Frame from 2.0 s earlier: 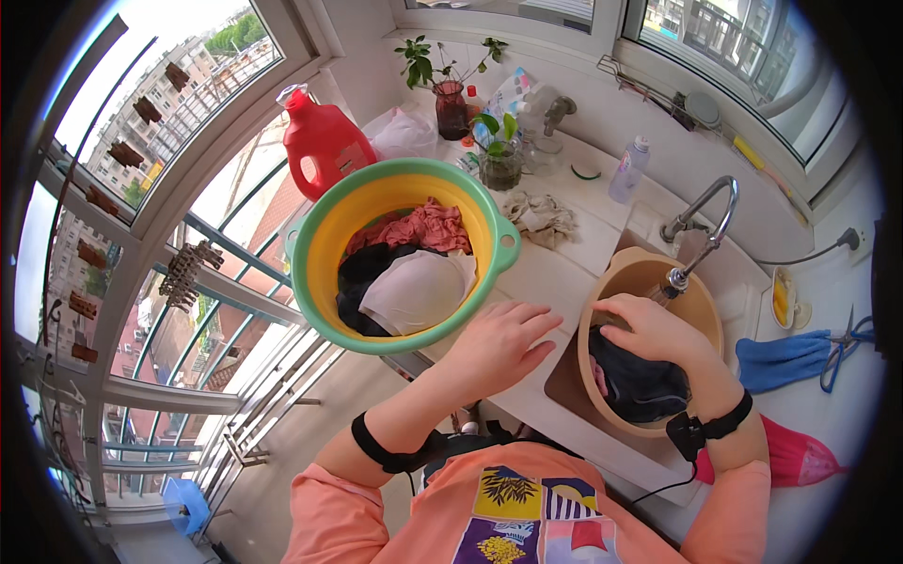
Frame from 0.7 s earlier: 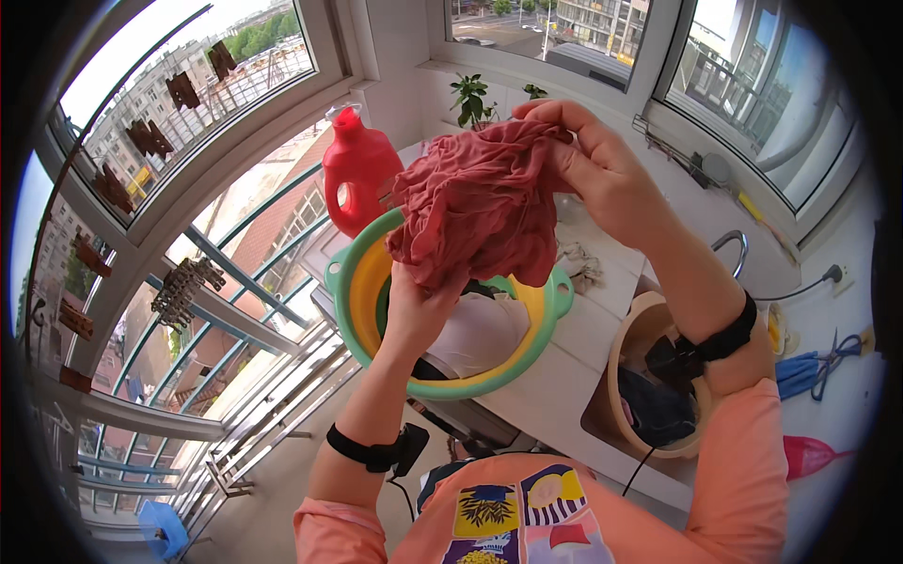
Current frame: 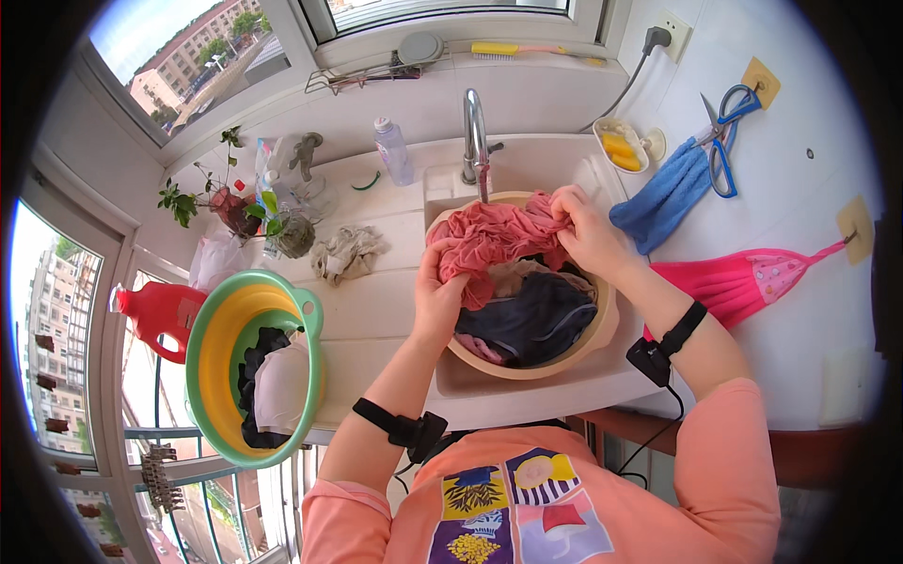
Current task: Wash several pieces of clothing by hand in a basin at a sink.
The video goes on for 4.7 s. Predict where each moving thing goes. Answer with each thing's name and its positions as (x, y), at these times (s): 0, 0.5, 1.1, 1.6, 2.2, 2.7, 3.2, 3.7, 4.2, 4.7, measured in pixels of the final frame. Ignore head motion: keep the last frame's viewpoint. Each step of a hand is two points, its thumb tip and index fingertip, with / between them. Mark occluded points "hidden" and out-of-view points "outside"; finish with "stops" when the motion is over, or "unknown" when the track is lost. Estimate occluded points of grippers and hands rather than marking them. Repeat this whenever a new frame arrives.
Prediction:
bundle of beige bra and black clothing: (275, 388) (275, 388) (275, 388) (266, 392) (197, 337) (360, 198) (525, 295) (505, 289) (506, 290) (515, 297)
left hand: (469, 265)/(460, 237) (481, 326)/(468, 298) (233, 410)/(230, 395) (239, 414)/(227, 394) (277, 389)/(223, 349) (376, 283)/(363, 247) (487, 336)/(480, 287) (493, 342)/(497, 296) (489, 331)/(491, 293) (441, 347)/(432, 313)
right hand: (562, 232)/(561, 217) (523, 304)/(509, 284) (294, 373)/(254, 351) (305, 377)/(285, 355) (182, 337)/(169, 314) (380, 99)/(337, 85) (560, 320)/(556, 263) (530, 341)/(515, 277) (531, 314)/(511, 277) (524, 306)/(515, 261)

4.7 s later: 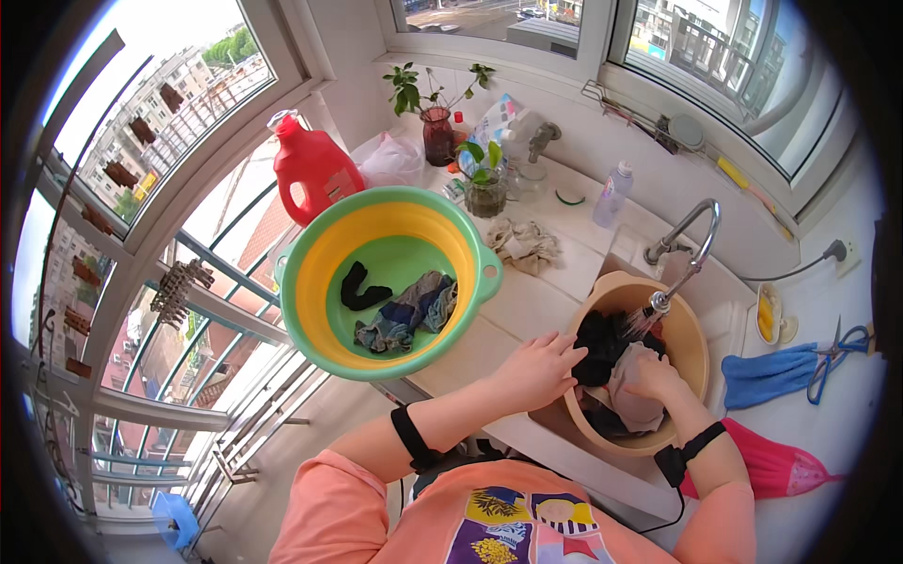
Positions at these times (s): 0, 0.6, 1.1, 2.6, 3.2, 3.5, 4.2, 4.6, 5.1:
gray and blue garment: (409, 313) (409, 313) (409, 313) (626, 363) (652, 369) (630, 337) (673, 343) stops
black sock: (360, 292) (360, 292) (361, 280) (654, 373) (695, 355) (667, 337) (622, 329) (640, 334) (617, 326)
left hand: (570, 379)/(581, 347) (338, 300)/(351, 286) (308, 305)/(315, 289) (605, 400)/(628, 373) (601, 372)/(597, 366) (597, 312)/(592, 314) (616, 309)/(625, 316) (614, 316)/(617, 324) (611, 305)/(618, 307)
right hand: (625, 386)/(640, 345) (442, 301)/(421, 264) (408, 304)/(368, 285) (650, 384)/(655, 367) (691, 353)/(689, 351) (658, 349)/(667, 336) (633, 329)/(634, 317) (659, 336)/(665, 327) (621, 329)/(632, 316)

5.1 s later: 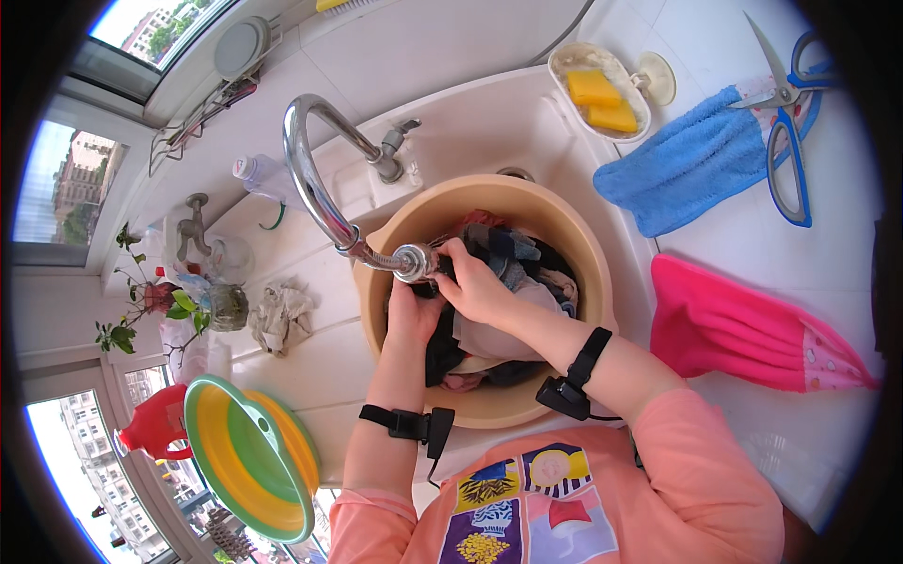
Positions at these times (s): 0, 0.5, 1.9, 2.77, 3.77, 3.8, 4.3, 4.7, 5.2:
black sock: (430, 279) hidden (437, 294) (459, 284) (472, 273) (476, 268) (471, 276) (470, 271) (469, 264)
black sock: (550, 259) (550, 259) (533, 248) (479, 260) (477, 264) (481, 258) (473, 268) (474, 263) (475, 255)
left hand: (408, 261)/(420, 249) (400, 260)/(413, 245) (413, 267)/(430, 265) (454, 263)/(454, 245) (459, 247)/(475, 257) (459, 245)/(476, 255) (459, 252)/(477, 261) (454, 239)/(470, 240) (454, 245)/(471, 240)
right hand: (435, 282)/(436, 251) (405, 285)/(395, 263) (540, 218)/(547, 217) (490, 232)/(477, 225) (467, 222)/(467, 212) (478, 212)/(478, 204) (466, 225)/(469, 226) (446, 263)/(443, 237) (475, 221)/(471, 221)

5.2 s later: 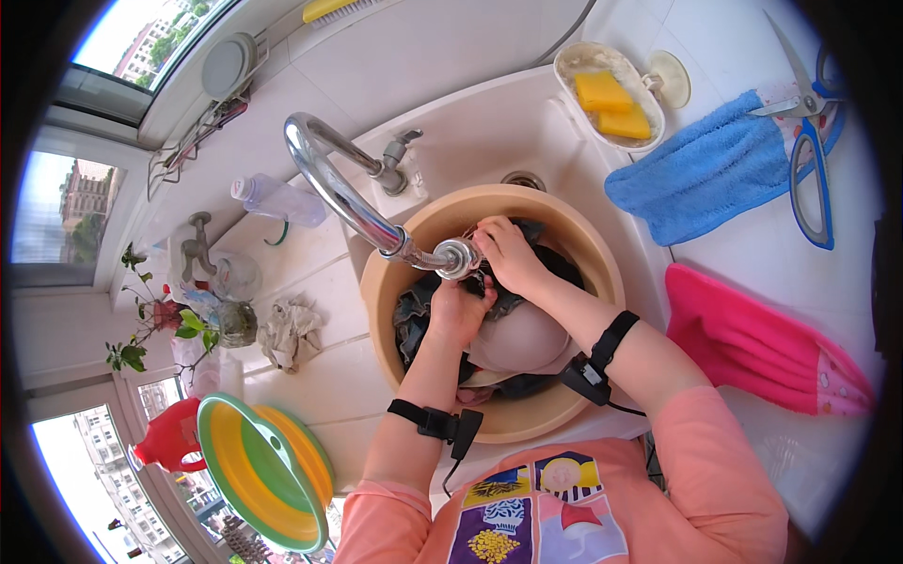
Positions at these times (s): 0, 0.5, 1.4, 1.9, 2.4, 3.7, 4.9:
black sock: (476, 278) (472, 280) (464, 285) (468, 269) (471, 253) hidden (278, 473)
black sock: (481, 269) (477, 273) (470, 278) (473, 261) (475, 244) hidden (292, 476)
left hand: (460, 258)/(477, 252) (464, 254)/(486, 265) (450, 281)/(450, 253) (432, 245)/(463, 242) (449, 252)/(456, 240) (460, 326)/(450, 319) (280, 478)/(252, 466)
right hand: (480, 233)/(477, 233) (461, 271)/(455, 254) (503, 267)/(477, 238) (451, 291)/(444, 261) (472, 254)/(465, 228) (434, 324)/(456, 332) (440, 326)/(438, 313)

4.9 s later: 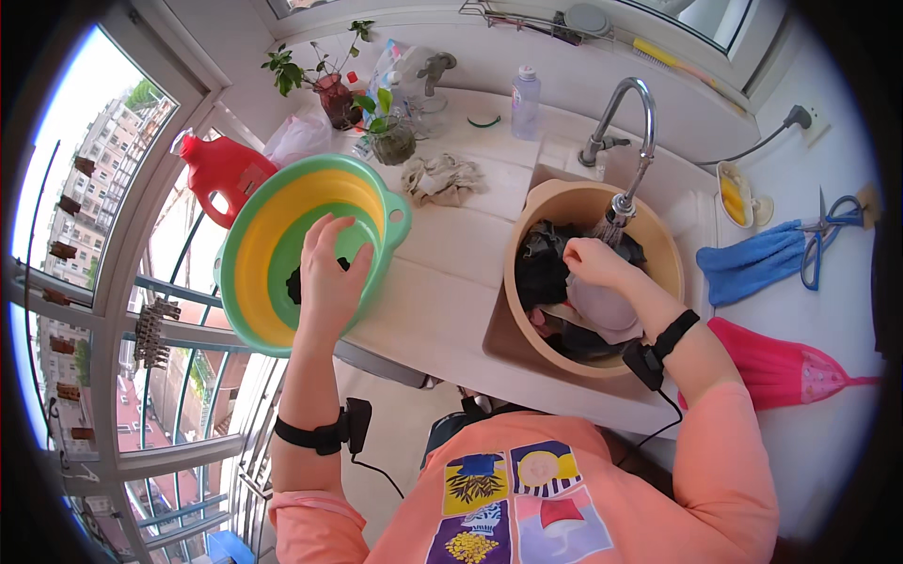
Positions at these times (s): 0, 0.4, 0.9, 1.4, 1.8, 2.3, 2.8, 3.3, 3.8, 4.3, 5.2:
gray and blue garment: (550, 243) (580, 255) (596, 249) (577, 254) (574, 266) (576, 258) (599, 230) (576, 252) (604, 240) (548, 250) (555, 255)
left hand: (366, 246)/(347, 217) (564, 260)/(568, 246) (578, 228)/(575, 228) (546, 210)/(563, 218) (566, 214)/(590, 227) (577, 234)/(587, 242) (566, 201)/(581, 202) (565, 219)/(564, 220) (564, 199)/(579, 222) (559, 226)/(575, 230) (550, 215)/(572, 223)
right hand: (563, 255)/(564, 249) (600, 288)/(606, 254) (607, 269)/(617, 240) (604, 249)/(610, 235) (581, 267)/(585, 230) (594, 226)/(592, 226) (638, 216)/(631, 209) (592, 270)/(601, 239) (625, 235)/(627, 215) (560, 241)/(568, 228) (562, 251)/(575, 229)

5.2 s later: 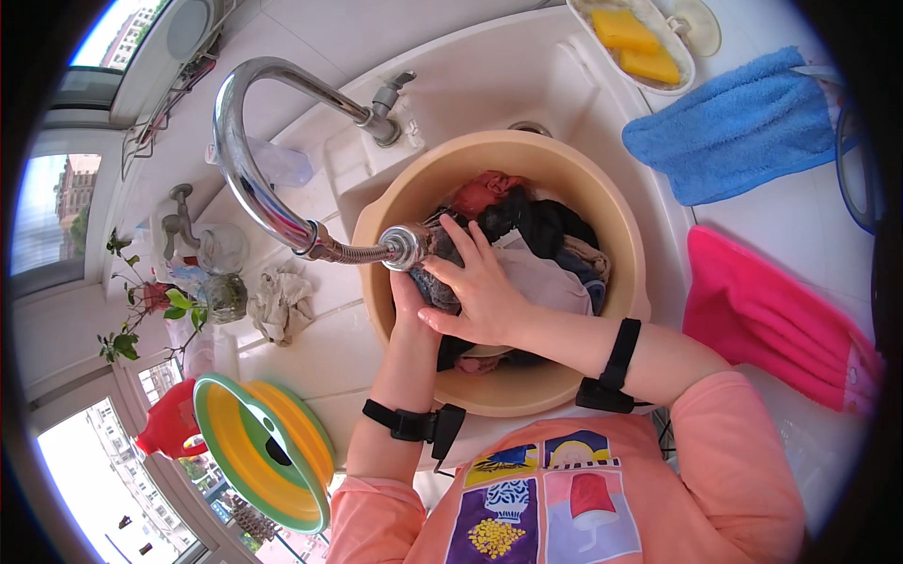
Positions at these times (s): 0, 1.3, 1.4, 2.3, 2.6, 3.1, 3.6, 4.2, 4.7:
gray and blue garment: (440, 275) (470, 261) (471, 263) (489, 242) (512, 259) (522, 266) (521, 247) (479, 268) (488, 285)
left hand: (398, 241)/(429, 223) (443, 302)/(427, 287) (421, 307)/(408, 291) (491, 286)/(464, 237) (476, 285)/(532, 236) (485, 278)/(488, 247) (517, 273)/(483, 205) (530, 297)/(525, 285) (519, 355)/(521, 326)
right hand: (428, 303)/(428, 252) (523, 247)/(509, 200) (540, 234)/(525, 193) (518, 250)/(496, 207) (544, 238)/(501, 192) (548, 203)/(509, 235) (517, 214)/(503, 204) (481, 291)/(481, 264) (488, 302)/(495, 288)

